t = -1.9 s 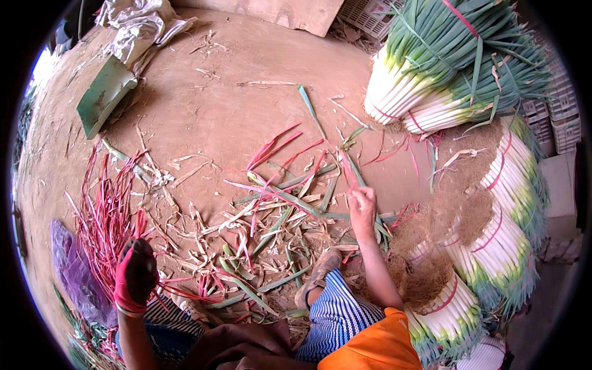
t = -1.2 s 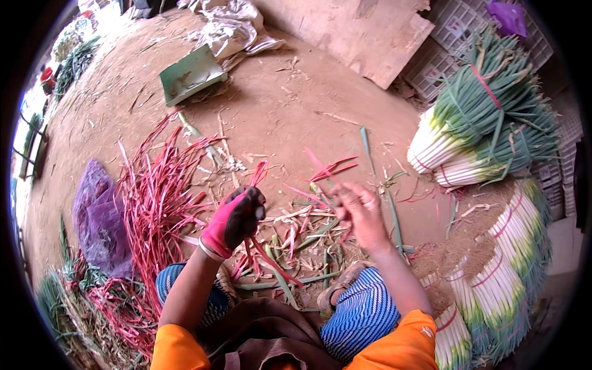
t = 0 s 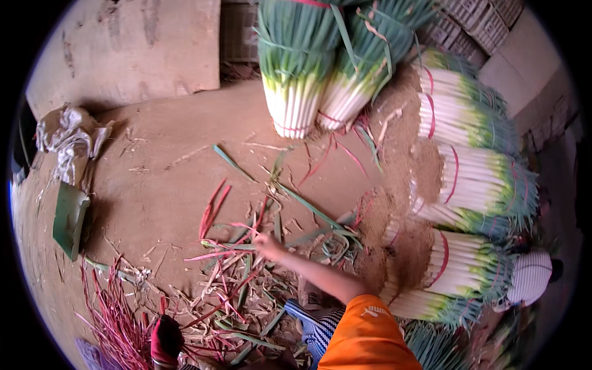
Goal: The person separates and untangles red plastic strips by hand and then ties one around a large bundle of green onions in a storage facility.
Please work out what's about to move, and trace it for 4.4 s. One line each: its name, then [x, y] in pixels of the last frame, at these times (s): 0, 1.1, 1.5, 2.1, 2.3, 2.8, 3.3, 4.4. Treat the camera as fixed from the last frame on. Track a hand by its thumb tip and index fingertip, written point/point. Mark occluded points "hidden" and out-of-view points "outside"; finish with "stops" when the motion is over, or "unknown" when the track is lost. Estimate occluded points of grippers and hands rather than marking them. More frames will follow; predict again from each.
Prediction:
small bunch of red plastic strips: [164, 314] [186, 317] [176, 313] [153, 331] [153, 333] [208, 339] hidden hidden
long red plastic strip: hidden [353, 188] [322, 148] [196, 139] [201, 166] [145, 215] [91, 366] hidden
left hand: [158, 316]/[165, 323] [192, 332]/[195, 330] [170, 318]/[185, 329] [150, 331]/[163, 336] [150, 332]/[164, 338] [256, 344]/[254, 333] [266, 335]/[262, 315] outside/[254, 357]
right hand: [253, 245]/[253, 246] [345, 196]/[344, 197] [344, 115]/[336, 112] [172, 108]/[172, 109] [191, 157]/[189, 149] [109, 188]/[102, 179] outside outside

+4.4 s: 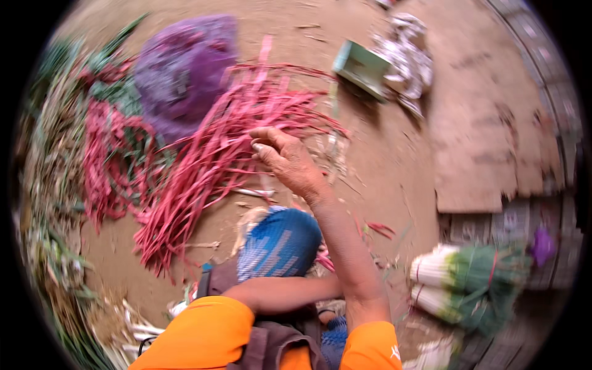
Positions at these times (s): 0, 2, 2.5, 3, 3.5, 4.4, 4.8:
small bunch of red plastic strips: hidden hidden hidden hidden [330, 263] [388, 231] [390, 235]
thin red plastic strip: hidden [396, 293] [404, 290] [383, 305] [382, 289] [406, 260] [401, 255]
right hand: [264, 151]/[260, 138] [381, 291]/[383, 291] [397, 285]/[397, 286] [362, 309]/[362, 311] [360, 273]/[361, 275] [429, 268]/[424, 268] [424, 264]/[420, 263]

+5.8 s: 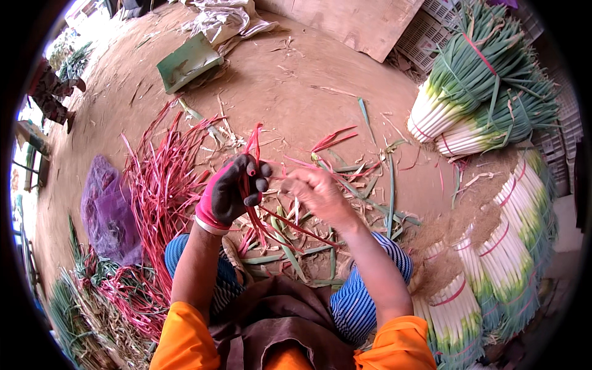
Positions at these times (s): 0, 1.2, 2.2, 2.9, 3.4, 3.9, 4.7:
small bunch of red plastic strips: [250, 178] [257, 188] [289, 174] [302, 181] [301, 182] [301, 202] [302, 191]
thin red plastic strip: [282, 178] [343, 136] hidden hidden hidden hidden hidden
left hand: [238, 159]/[251, 169] [245, 161]/[256, 174] [275, 173]/[286, 194] [302, 210]/[305, 203] [295, 193]/[300, 191] [293, 203]/[301, 208] [293, 192]/[300, 197]
right hand: [287, 186]/[282, 188] [369, 156]/[365, 150] [324, 176]/[319, 164] [310, 176]/[312, 173] [330, 171]/[320, 178] [297, 201]/[292, 207] [294, 197]/[301, 165]

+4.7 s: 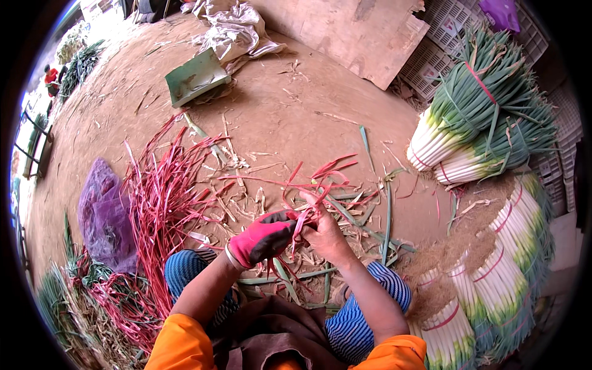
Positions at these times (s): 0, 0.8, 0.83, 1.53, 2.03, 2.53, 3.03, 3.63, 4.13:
small bunch of red plastic strips: [302, 220] [297, 220] [298, 223] [301, 214] [316, 200] [325, 191] [302, 214] [202, 227] hidden
left hand: [294, 221]/[300, 226] [299, 229]/[304, 219] [299, 229]/[306, 220] [288, 218]/[297, 218] [255, 194]/[261, 186] [267, 188]/[254, 161] [204, 229]/[210, 227] [145, 287]/[147, 290] [165, 321]/[162, 318]
right hand: [294, 225]/[302, 194] [299, 226]/[300, 212] [301, 224]/[301, 213] [328, 200]/[320, 202] [380, 191]/[387, 187] [387, 184]/[387, 185] [420, 174]/[423, 181] [312, 122]/[313, 115] [304, 202]/[302, 198]

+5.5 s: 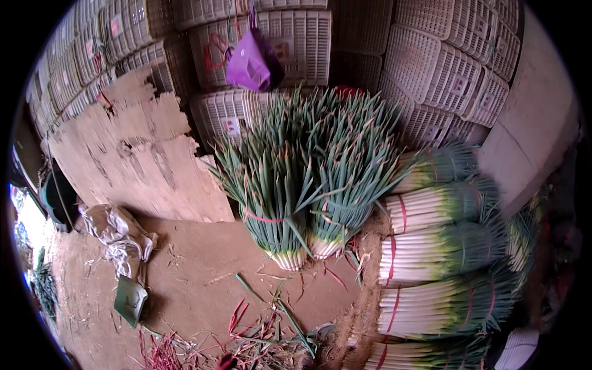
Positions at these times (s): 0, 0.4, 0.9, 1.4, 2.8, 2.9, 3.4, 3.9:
large tied green onion bundle: [270, 199] [270, 199] [273, 195] [271, 187] [203, 130] [200, 129] [210, 105] [237, 90]
left hand: [228, 357]/[226, 349] [224, 255]/[213, 249] [246, 181]/[236, 173] [274, 171]/[270, 171] [187, 148]/[188, 148] [184, 148]/[184, 147] [154, 153]/[151, 154] [218, 201]/[219, 201]
right hand: [292, 364]/[294, 362] [316, 269]/[322, 266] [287, 196]/[303, 166] [284, 193]/[283, 181] [207, 147]/[209, 146] [205, 143]/[208, 140] [211, 143]/[217, 131] [289, 234]/[292, 231]

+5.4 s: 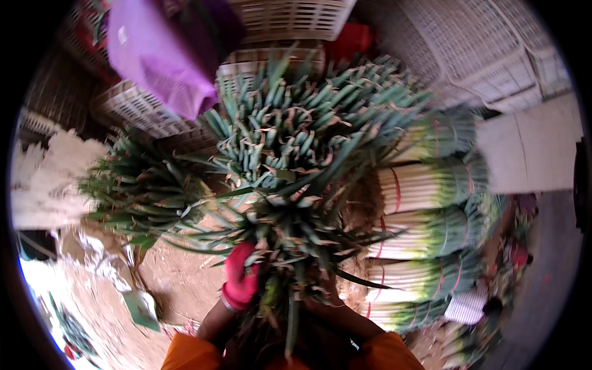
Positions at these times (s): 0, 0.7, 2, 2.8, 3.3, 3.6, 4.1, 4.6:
large tied green onion bundle: [287, 248] [208, 226] [244, 146] stops
single green onion: hidden hidden [360, 172] [337, 197] [332, 202] [370, 199] [381, 189] [371, 197]
left hand: [261, 264]/[259, 250] [170, 258]/[166, 245] [332, 209]/[331, 201] [320, 200]/[318, 194] [363, 181]/[363, 174] [349, 192]/[349, 190] [321, 218]/[326, 224] [309, 248]/[307, 242]
right hand: [302, 291]/[305, 270] [209, 243]/[212, 231] [352, 179]/[351, 177] [332, 202]/[335, 201] [329, 207]/[332, 203] [365, 200]/[362, 197] [380, 186]/[378, 187] [372, 195]/[369, 196]

